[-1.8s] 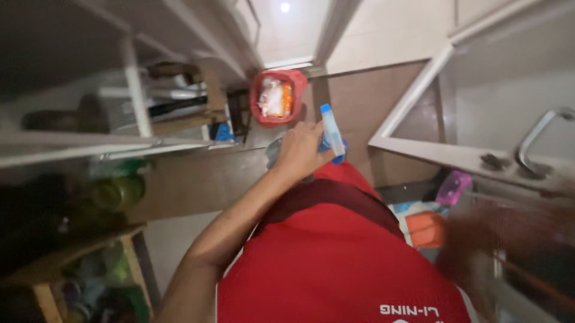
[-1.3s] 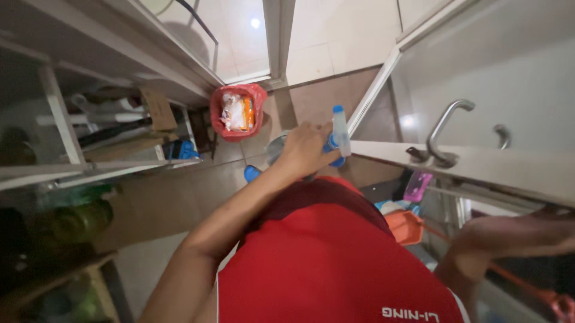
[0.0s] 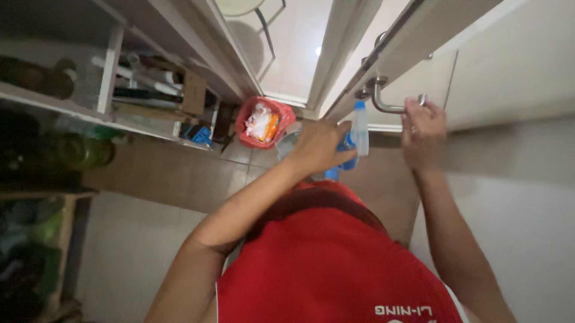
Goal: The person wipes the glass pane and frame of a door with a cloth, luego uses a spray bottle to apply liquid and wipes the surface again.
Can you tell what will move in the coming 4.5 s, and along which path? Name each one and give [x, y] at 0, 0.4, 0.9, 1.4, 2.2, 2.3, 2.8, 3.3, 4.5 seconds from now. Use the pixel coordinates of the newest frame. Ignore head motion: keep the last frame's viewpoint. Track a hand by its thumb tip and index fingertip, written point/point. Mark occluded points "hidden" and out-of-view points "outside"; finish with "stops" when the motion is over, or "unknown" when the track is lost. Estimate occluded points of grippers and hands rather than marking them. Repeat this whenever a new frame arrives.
blue spray bottle: [353, 142] [376, 117] [376, 111] [337, 113] [291, 114] [286, 115] [285, 116] [301, 109] [518, 168]
gray cleaning cloth: [287, 146] [316, 137] [317, 141] [278, 160] [236, 186] [234, 187] [234, 192] [244, 174] [355, 179]
glass door with metal handle: [440, 76] [443, 62] [443, 77] stops
left hand: [354, 153]/[346, 128] [381, 129]/[366, 109] [382, 122]/[362, 101] [326, 136]/[303, 118] [229, 168]/[216, 161] [226, 171]/[213, 165] [222, 171]/[210, 166] [240, 154]/[229, 148] [368, 159]/[362, 148]
right hand: [407, 115]/[410, 98] [405, 77]/[407, 62] [390, 97]/[403, 61] [332, 104]/[328, 100] [286, 104]/[289, 79] [278, 103]/[280, 80] [277, 106]/[279, 84] [295, 95]/[294, 81] [551, 137]/[541, 139]

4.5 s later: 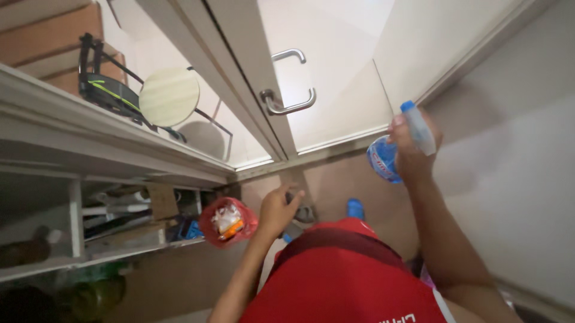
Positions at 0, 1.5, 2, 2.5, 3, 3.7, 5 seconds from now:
blue spray bottle: [395, 151] [420, 108] [459, 113] [533, 125] [479, 137] [405, 145] [410, 151]
gray cleaning cloth: [302, 214] [350, 191] [346, 190] [379, 179] [375, 185] [365, 193] [381, 186]
left hand: [303, 193]/[297, 185] [352, 172]/[342, 166] [349, 169]/[339, 164] [385, 160]/[376, 154] [379, 165]/[369, 159] [365, 172]/[353, 168] [381, 170]/[373, 166]
right hand: [398, 118]/[396, 122] [428, 80]/[411, 94] [482, 82]/[460, 88] [574, 88]/[545, 104] [478, 116]/[475, 124] [388, 145]/[393, 144] [397, 149]/[406, 151]

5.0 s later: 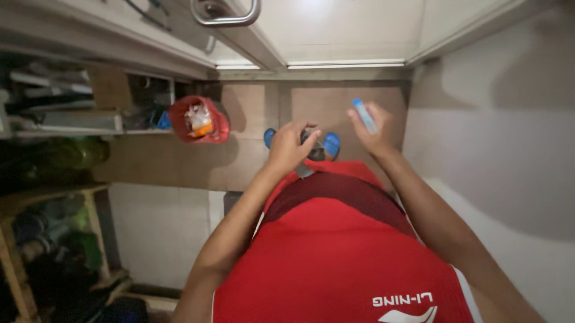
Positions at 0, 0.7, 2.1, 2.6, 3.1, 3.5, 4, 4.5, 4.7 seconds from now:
blue spray bottle: [366, 118] [412, 122] [153, 188] [72, 155] outside outside outside hidden hidden
gray cleaning cloth: [311, 150] [313, 148] [190, 208] [152, 182] [60, 122] [64, 123] [60, 129] [93, 118] [131, 113]
left hand: [317, 134]/[313, 125] [318, 132]/[314, 123] [186, 196]/[175, 170] [124, 165]/[129, 153] [32, 117]/[30, 110] [43, 116]/[39, 111] [49, 122]/[38, 112] [82, 139]/[70, 97] [130, 127]/[131, 102]
right hand: [352, 112]/[362, 117] [402, 108]/[405, 121] [106, 212]/[100, 181] [67, 166]/[67, 143] outside outside [13, 65]/[15, 59] [111, 116]/[109, 102] [140, 130]/[134, 104]

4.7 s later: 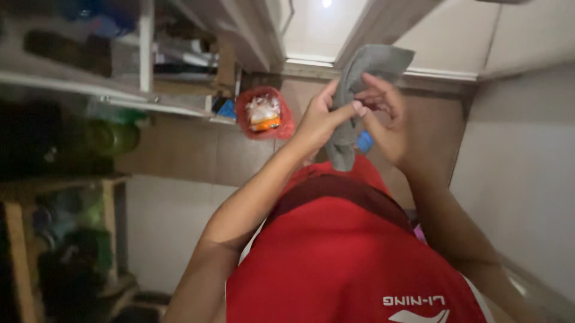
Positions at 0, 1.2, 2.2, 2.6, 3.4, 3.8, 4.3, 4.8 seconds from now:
gray cleaning cloth: [359, 90] [540, 122] [485, 91] [484, 68] outside outside outside outside
left hand: [354, 105]/[356, 78] [468, 86]/[472, 82] [412, 53]/[399, 44] [462, 44]/[453, 37] [513, 44]/[516, 31] outside outside outside
right hand: [365, 109]/[373, 79] outside [552, 125]/[555, 121] [520, 92]/[510, 88] outside outside outside outside

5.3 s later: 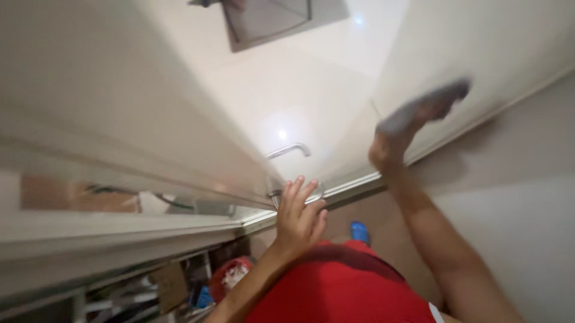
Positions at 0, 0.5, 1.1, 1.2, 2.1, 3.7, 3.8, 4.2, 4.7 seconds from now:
gray cleaning cloth: [424, 106] [481, 85] [528, 73] [483, 82] [475, 49] hidden [539, 1] [493, 32] [372, 123]
left hand: [323, 211]/[321, 203] [398, 187]/[398, 178] [411, 183]/[410, 177] [410, 184]/[409, 176] [399, 191]/[399, 183] [283, 223]/[282, 219] [288, 223]/[288, 218] [295, 216]/[297, 209] [345, 200]/[346, 195]
right hand: [347, 129]/[347, 110] [420, 110]/[440, 85] [446, 102]/[484, 84] [431, 113]/[466, 94] [433, 65]/[450, 49] unknown

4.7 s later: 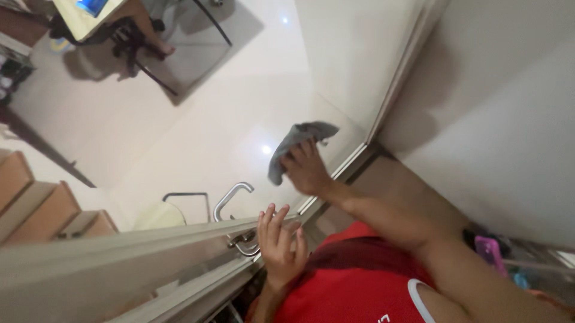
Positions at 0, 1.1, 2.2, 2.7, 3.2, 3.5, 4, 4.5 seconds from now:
gray cleaning cloth: [296, 144] [372, 99] [268, 206] [285, 197] [303, 181] [312, 162] [339, 136] [363, 124]
left hand: [298, 228]/[296, 223] [358, 182]/[357, 177] [308, 249]/[305, 233] [299, 273]/[297, 254] [345, 228]/[336, 212] [349, 196]/[338, 186] [366, 201]/[355, 192] [370, 199]/[358, 189]
right hand: [297, 140]/[297, 120] [368, 93]/[376, 84] [271, 198]/[265, 203] [288, 182]/[282, 192] [318, 179]/[313, 180] [331, 155]/[321, 160] [355, 129]/[348, 132] [367, 126]/[363, 128]

